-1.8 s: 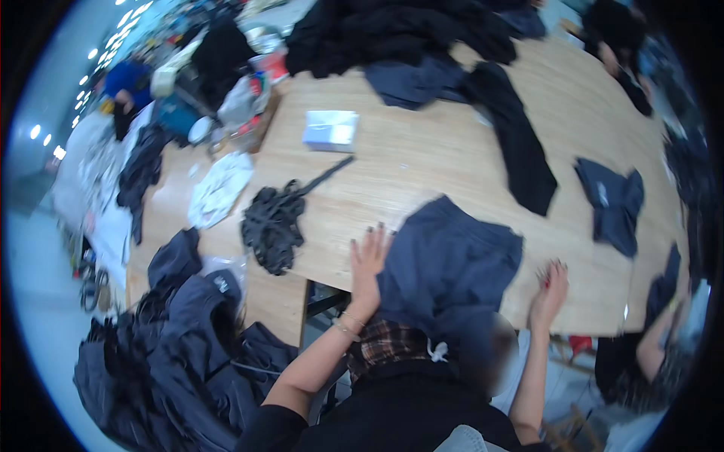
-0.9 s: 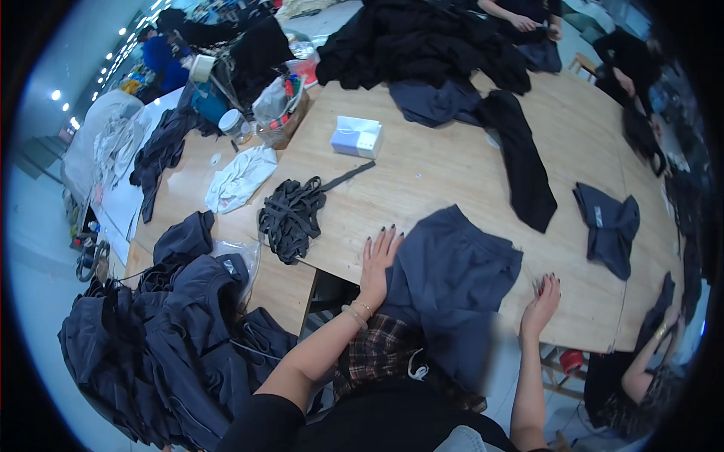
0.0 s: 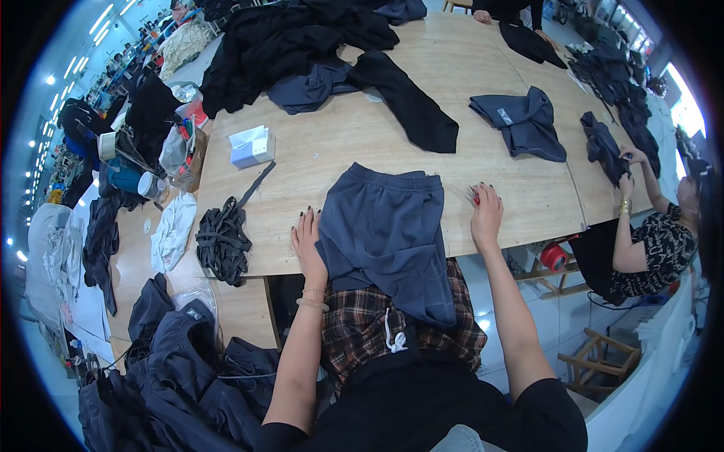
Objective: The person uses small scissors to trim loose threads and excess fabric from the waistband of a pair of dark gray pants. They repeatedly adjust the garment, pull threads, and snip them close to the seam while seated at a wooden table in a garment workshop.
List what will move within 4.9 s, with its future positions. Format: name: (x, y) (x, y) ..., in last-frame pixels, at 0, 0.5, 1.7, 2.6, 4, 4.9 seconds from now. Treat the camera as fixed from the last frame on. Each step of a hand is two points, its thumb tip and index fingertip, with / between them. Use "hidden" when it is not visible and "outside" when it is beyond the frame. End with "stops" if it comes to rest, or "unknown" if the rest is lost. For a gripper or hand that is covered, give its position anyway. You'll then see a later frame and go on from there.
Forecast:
dark gray shorts with elastic waistband: (385, 231) (368, 246) (421, 263) (399, 256) stops
red-handled thread snips: (475, 198) (390, 225) (438, 192) (432, 240) (429, 254) (440, 238)
left hand: (327, 231)/(318, 212) (356, 226)/(342, 208) (409, 271)/(399, 235) (386, 263)/(388, 251) (395, 269)/(397, 257) (394, 284)/(396, 265)
right hand: (478, 200)/(476, 188) (387, 230)/(374, 224) (413, 215)/(416, 213) (423, 254)/(431, 233) (422, 267)/(432, 247) (410, 239)/(413, 240)

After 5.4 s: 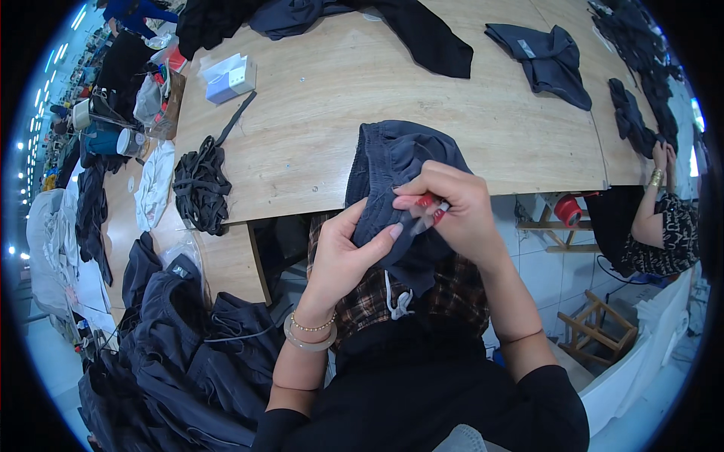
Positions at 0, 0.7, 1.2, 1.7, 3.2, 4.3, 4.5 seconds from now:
dark gray shorts with elastic waistband: (405, 192) (405, 191) (405, 191) (404, 191) (390, 203) (413, 191) (424, 193)
red-handled thread snips: (430, 210) (438, 198) (437, 196) (435, 197) (379, 187) (452, 153) (467, 152)
right hand: (405, 204)/(409, 195) (428, 212)/(435, 182) (428, 211)/(435, 179) (428, 211)/(435, 181) (371, 203)/(371, 182) (445, 156)/(453, 145) (460, 154)/(468, 145)

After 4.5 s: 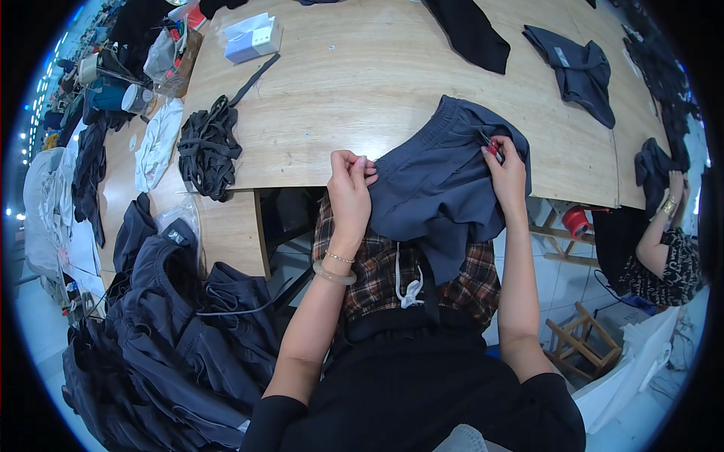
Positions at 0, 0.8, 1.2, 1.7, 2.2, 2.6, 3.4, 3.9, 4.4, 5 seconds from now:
dark gray shorts with elastic waistband: (446, 181) (450, 184) (451, 185) (449, 184) (449, 185) (450, 184) (451, 185) (449, 183) (455, 184) (461, 183)
red-handled thread snips: (492, 147) (491, 148) (491, 149) (490, 148) (475, 144) (429, 171) (410, 181) (424, 165) (456, 178) (464, 208)
left hand: (363, 157)/(364, 161) (395, 167)/(390, 159) (395, 166)/(389, 162) (384, 165)/(381, 163) (385, 182)/(383, 171) (378, 177)/(375, 173) (374, 171)/(372, 172) (324, 142)/(330, 141) (388, 165)/(386, 155) (414, 182)/(403, 145)

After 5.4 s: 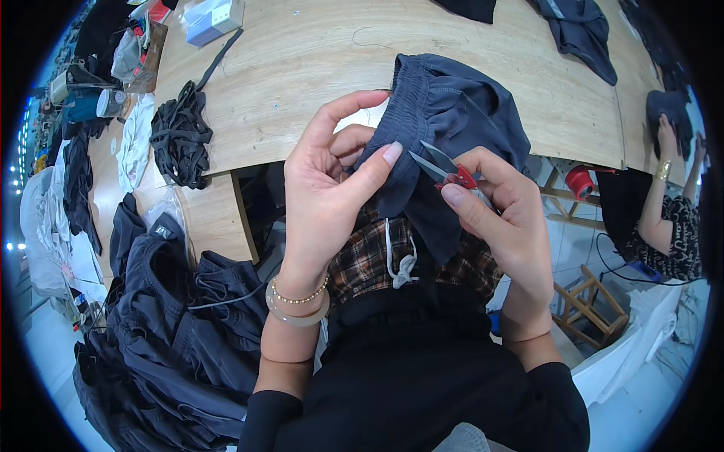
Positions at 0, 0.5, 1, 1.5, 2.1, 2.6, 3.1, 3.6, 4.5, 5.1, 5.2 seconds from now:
dark gray shorts with elastic waistband: (447, 139) (446, 142) (451, 140) (451, 141) (430, 141) (429, 142) (428, 143) (437, 145) stops
red-handled thread snips: (452, 175) (466, 167) (417, 156) (413, 114) (385, 130) (381, 128) (433, 130) (424, 114) (522, 66) (417, 147) (417, 147)
left hand: (396, 150)/(381, 96) (396, 147)/(376, 120) (383, 136)/(370, 120) (387, 141)/(381, 126) (328, 122)/(329, 131) (313, 119)/(324, 134) (362, 181)/(355, 160) (378, 177)/(361, 148) (368, 166)/(367, 144) (376, 164)/(370, 144) (375, 164)/(369, 144)
right hand: (444, 190)/(449, 194) (464, 185)/(459, 170) (412, 142)/(421, 134) (394, 123)/(401, 130) (385, 140)/(392, 124) (380, 139)/(389, 122) (409, 135)/(416, 126) (385, 118)/(386, 117) (500, 58)/(488, 70) (403, 155)/(425, 157) (403, 156)/(425, 158)

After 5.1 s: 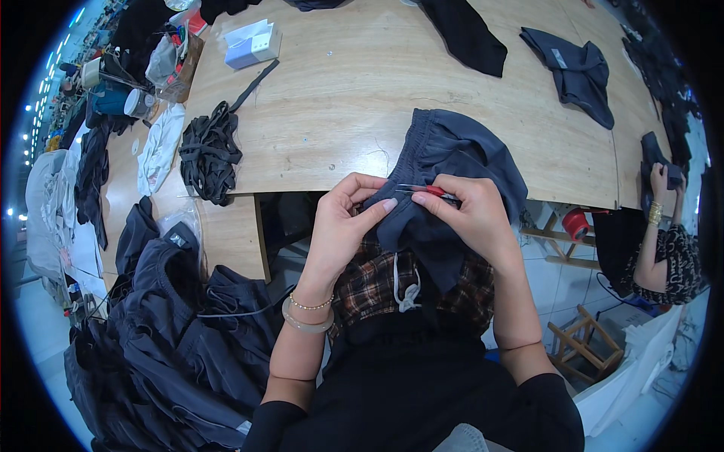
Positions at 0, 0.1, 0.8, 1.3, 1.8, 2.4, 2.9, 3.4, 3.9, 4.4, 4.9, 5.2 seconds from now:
red-handled thread snips: (430, 191) (429, 191) (428, 190) (438, 164) (408, 167) (397, 165) (389, 165) (418, 125) (631, 377) (604, 408) (600, 213) (412, 117)
left hand: (394, 203)/(390, 185) (393, 203)/(389, 185) (396, 203)/(387, 181) (384, 197)/(375, 175) (375, 185)/(374, 174) (349, 171)/(353, 172) (351, 169)/(354, 172) (284, 157)/(287, 159) outside outside outside/(486, 439) (388, 264)/(390, 233)
right hand: (418, 197)/(435, 199) (418, 198)/(435, 200) (413, 196)/(429, 195) (410, 180)/(415, 165) (387, 172)/(396, 168) (396, 179)/(409, 160) (391, 177)/(396, 157) (405, 140)/(420, 127) (605, 427)/outside (556, 446)/outside (569, 193)/(514, 200) (406, 118)/(393, 110)

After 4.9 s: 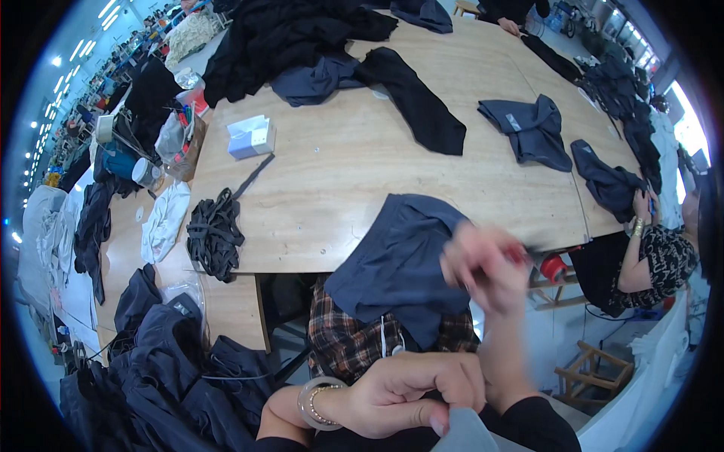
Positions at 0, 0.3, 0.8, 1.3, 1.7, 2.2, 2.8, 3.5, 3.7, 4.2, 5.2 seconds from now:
dark gray shorts with elastic waistband: (407, 262) (418, 265) (424, 257) (378, 235) (378, 252) stops
red-handled thread snips: (523, 253) (388, 204) (475, 130) (467, 139) (433, 252) (415, 210) (425, 207) (398, 231) (391, 232) (385, 230) (385, 235)
left hand: (437, 434)/(456, 425) (368, 309)/(369, 293) (351, 306)/(358, 275) (323, 225)/(319, 214) (349, 278)/(353, 254) (377, 246)/(363, 236) (366, 234)/(357, 232) (363, 235)/(361, 236) stops
right hand: (493, 246)/(455, 260) (383, 206)/(372, 200) (449, 164)/(447, 157) (446, 151)/(455, 156) (423, 252)/(413, 246) (397, 211)/(388, 211) (402, 207)/(392, 208) (395, 238)/(405, 228) (390, 236)/(396, 227) (385, 235)/(390, 225) (383, 241)/(389, 230)

